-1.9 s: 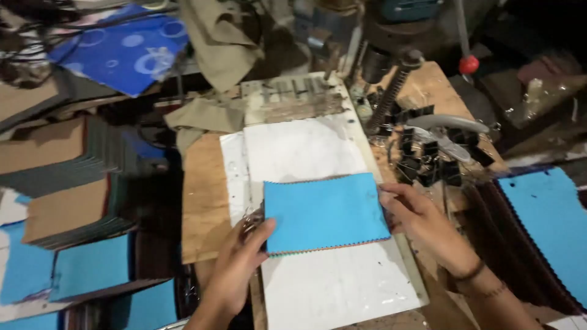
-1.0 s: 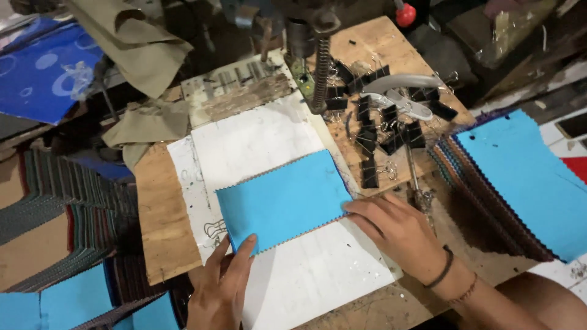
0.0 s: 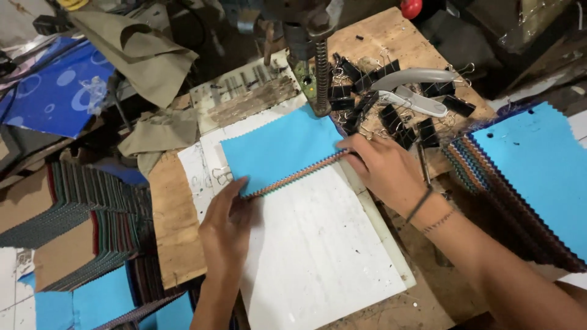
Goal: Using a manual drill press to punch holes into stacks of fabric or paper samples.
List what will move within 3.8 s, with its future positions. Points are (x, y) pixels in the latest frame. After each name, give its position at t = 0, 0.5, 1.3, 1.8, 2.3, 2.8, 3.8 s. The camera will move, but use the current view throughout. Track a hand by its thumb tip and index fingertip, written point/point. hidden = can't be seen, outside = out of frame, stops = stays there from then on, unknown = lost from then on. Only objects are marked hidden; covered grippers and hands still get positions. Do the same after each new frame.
blue-topped stack of fabric swatches with binder clip: (283, 151) (276, 123) (279, 122) (278, 121) (277, 121) (276, 118) (272, 121)
left hand: (247, 203)/(242, 181) (249, 170)/(236, 147) (257, 167)/(242, 147) (255, 168)/(239, 148) (257, 161)/(232, 140) (249, 162)/(243, 148) (247, 174)/(239, 150)
right hand: (345, 159)/(343, 147) (336, 129)/(335, 119) (346, 129)/(342, 119) (340, 130)/(338, 115) (339, 128)/(338, 112) (335, 129)/(334, 119) (336, 132)/(334, 117)

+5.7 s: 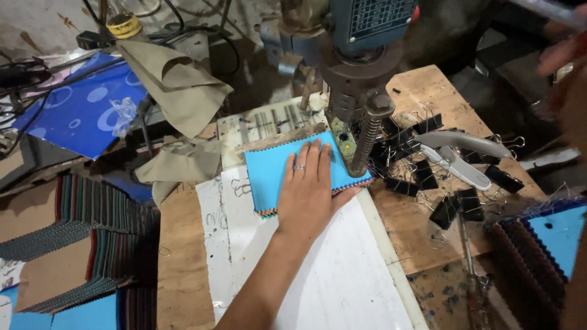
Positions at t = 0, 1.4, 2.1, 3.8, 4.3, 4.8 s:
drill press feed handle with red knobs: (541, 11) (447, 1) outside outside outside outside
left hand: (360, 189)/(325, 147) (450, 139)/(475, 65) (454, 132)/(480, 55) unknown
right hand: (580, 28)/(545, 39) (458, 68)/(463, 94) outside outside outside outside

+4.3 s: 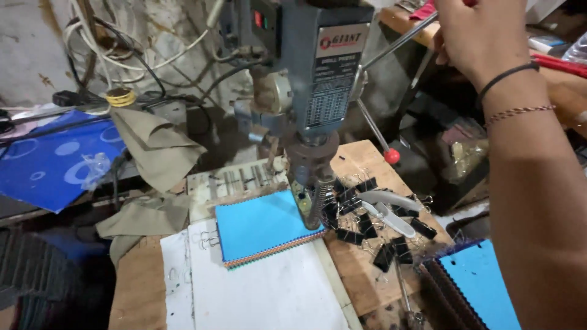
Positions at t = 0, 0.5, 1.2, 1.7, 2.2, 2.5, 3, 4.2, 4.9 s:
drill press feed handle with red knobs: (393, 48) (397, 49) (403, 55) (404, 65) (406, 70) (404, 72) (406, 73) (406, 79) (406, 86)
right hand: outside/(443, 23) (455, 8)/(453, 9) (458, 17)/(461, 16) (459, 42)/(455, 66) (471, 34)/(465, 51) (466, 41)/(449, 94) (470, 46)/(461, 62) (466, 56)/(463, 82) (463, 71)/(459, 92)

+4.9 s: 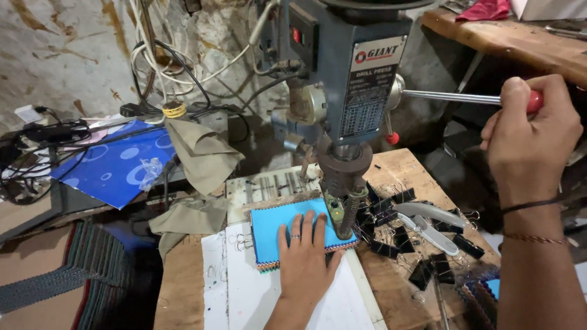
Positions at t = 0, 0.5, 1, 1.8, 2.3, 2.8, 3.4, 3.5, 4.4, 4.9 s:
drill press feed handle with red knobs: (448, 96) (448, 103) (446, 108) (437, 109) (439, 109) (432, 119) (418, 117) (417, 117) stops
right hand: (514, 80)/(510, 102) (512, 92)/(507, 113) (508, 103)/(503, 124) (466, 116)/(493, 156) (434, 119)/(456, 137) (429, 120)/(464, 156) (432, 120)/(448, 160) (427, 123)/(449, 161) (429, 125)/(440, 165) (427, 127)/(436, 164)

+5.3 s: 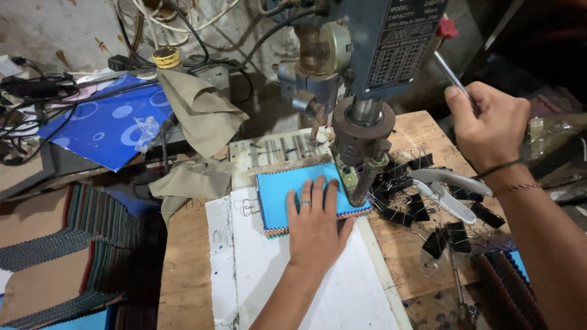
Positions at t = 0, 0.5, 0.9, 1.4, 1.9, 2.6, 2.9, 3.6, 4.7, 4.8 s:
right hand: (454, 88)/(468, 122) (452, 93)/(469, 123) (449, 92)/(466, 123) (448, 92)/(463, 124) (446, 92)/(462, 123) (435, 95)/(443, 129) (438, 95)/(456, 123) (437, 92)/(451, 122) stops

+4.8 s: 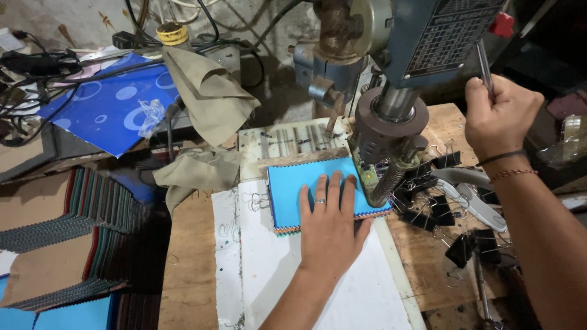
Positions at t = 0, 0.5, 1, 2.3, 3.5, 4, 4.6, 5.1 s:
drill press feed handle with red knobs: (484, 66) (483, 68) (483, 71) (479, 71) (485, 69) (494, 47) (508, 11) (504, 5)
left hand: (374, 216)/(350, 179) (373, 217)/(350, 179) (374, 217)/(350, 179) (373, 217)/(349, 180) (375, 218)/(351, 180) (371, 217)/(348, 177) (335, 224)/(345, 193) (328, 224)/(344, 205)
right hand: (476, 80)/(490, 116) (474, 80)/(484, 115) (474, 78)/(483, 115) (472, 69)/(477, 100) (473, 76)/(488, 103) unknown

